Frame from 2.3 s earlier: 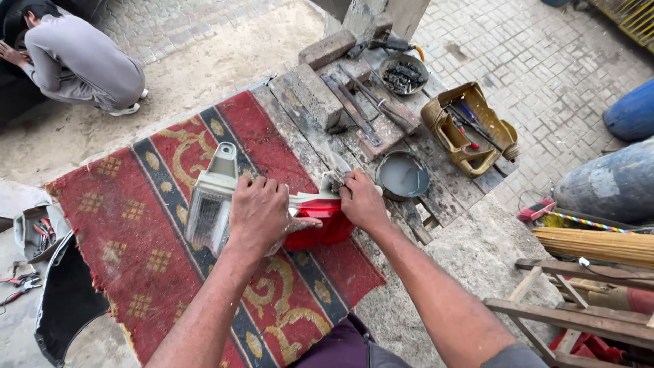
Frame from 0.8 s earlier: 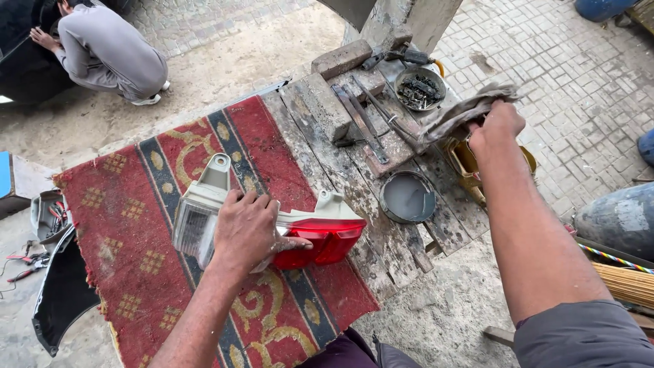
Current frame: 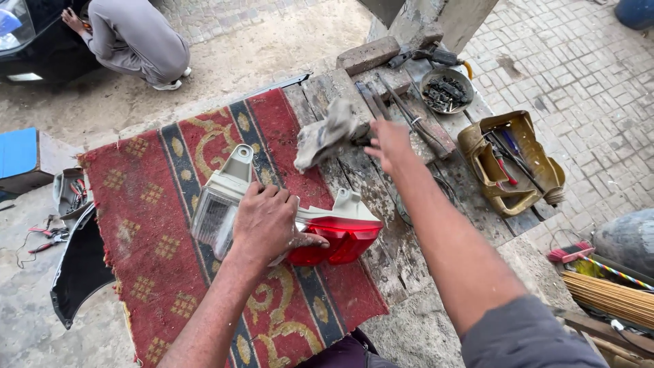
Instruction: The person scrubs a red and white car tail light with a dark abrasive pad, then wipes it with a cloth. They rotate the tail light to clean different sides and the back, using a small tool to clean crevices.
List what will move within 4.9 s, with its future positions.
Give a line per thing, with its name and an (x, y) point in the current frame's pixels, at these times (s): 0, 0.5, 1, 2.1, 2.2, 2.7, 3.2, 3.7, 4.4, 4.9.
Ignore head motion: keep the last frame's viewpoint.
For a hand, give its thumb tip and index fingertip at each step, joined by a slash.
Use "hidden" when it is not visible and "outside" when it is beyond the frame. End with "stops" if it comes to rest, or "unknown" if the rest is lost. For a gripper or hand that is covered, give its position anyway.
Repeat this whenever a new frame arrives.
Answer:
red and white car tail light: (286, 225) (284, 223) (297, 175) (320, 222) (323, 224) (320, 193) (316, 176) (312, 169) (316, 187) (310, 196)
grey cloth rag: (325, 135) (307, 150) (307, 150) (307, 150) (307, 150) hidden hidden hidden hidden hidden
dark abrasive pad: hidden hidden hidden hidden hidden hidden (431, 208) (439, 202) (433, 186) (441, 179)
left hand: (327, 247)/(290, 213) (298, 218)/(291, 220) (289, 197)/(268, 159) (307, 170)/(304, 193) (313, 171)/(305, 192) (303, 176)/(289, 172) (304, 158)/(288, 151) (290, 154)/(270, 150) (289, 170)/(271, 162) (288, 173)/(275, 153)
right hand: (373, 120)/(376, 123) (370, 203)/(361, 209) (358, 83)/(356, 82) (377, 105)/(361, 108) (386, 103)/(371, 109) (370, 115)/(361, 125) (428, 213)/(428, 203) (449, 206)/(448, 204) (440, 192)/(441, 190) (457, 179)/(460, 178)

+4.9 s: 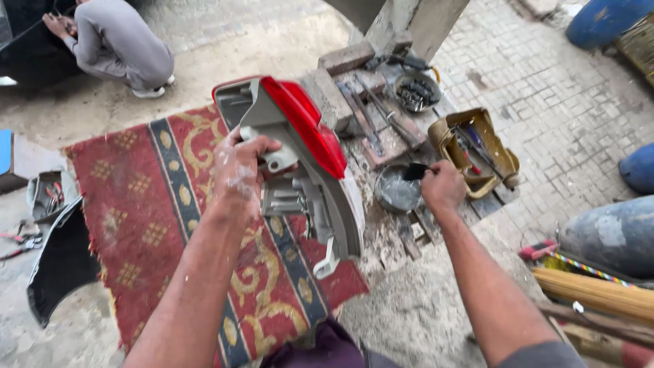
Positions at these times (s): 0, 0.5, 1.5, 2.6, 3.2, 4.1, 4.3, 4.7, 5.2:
red and white car tail light: (298, 169) (297, 182) (298, 185) (299, 179) (285, 169) (267, 164) (281, 172) (265, 153) (257, 149)
dark abrasive pad: (415, 172) (432, 193) (403, 181) (285, 125) (306, 162) (297, 162) (295, 162) (319, 185) (315, 174)
left hand: (280, 145)/(268, 131) (281, 156)/(270, 140) (283, 154)/(277, 139) (292, 145)/(287, 125) (268, 145)/(264, 125) (246, 136)/(239, 122) (259, 141)/(255, 123) (234, 128)/(222, 118) (228, 125)/(220, 111)
right hand: (429, 171)/(431, 170) (440, 191)/(445, 181) (407, 189)/(412, 178) (297, 160)/(275, 132) (281, 216)/(293, 164) (307, 243)/(308, 199) (283, 205)/(280, 158) (305, 215)/(306, 178) (289, 188)/(289, 152)

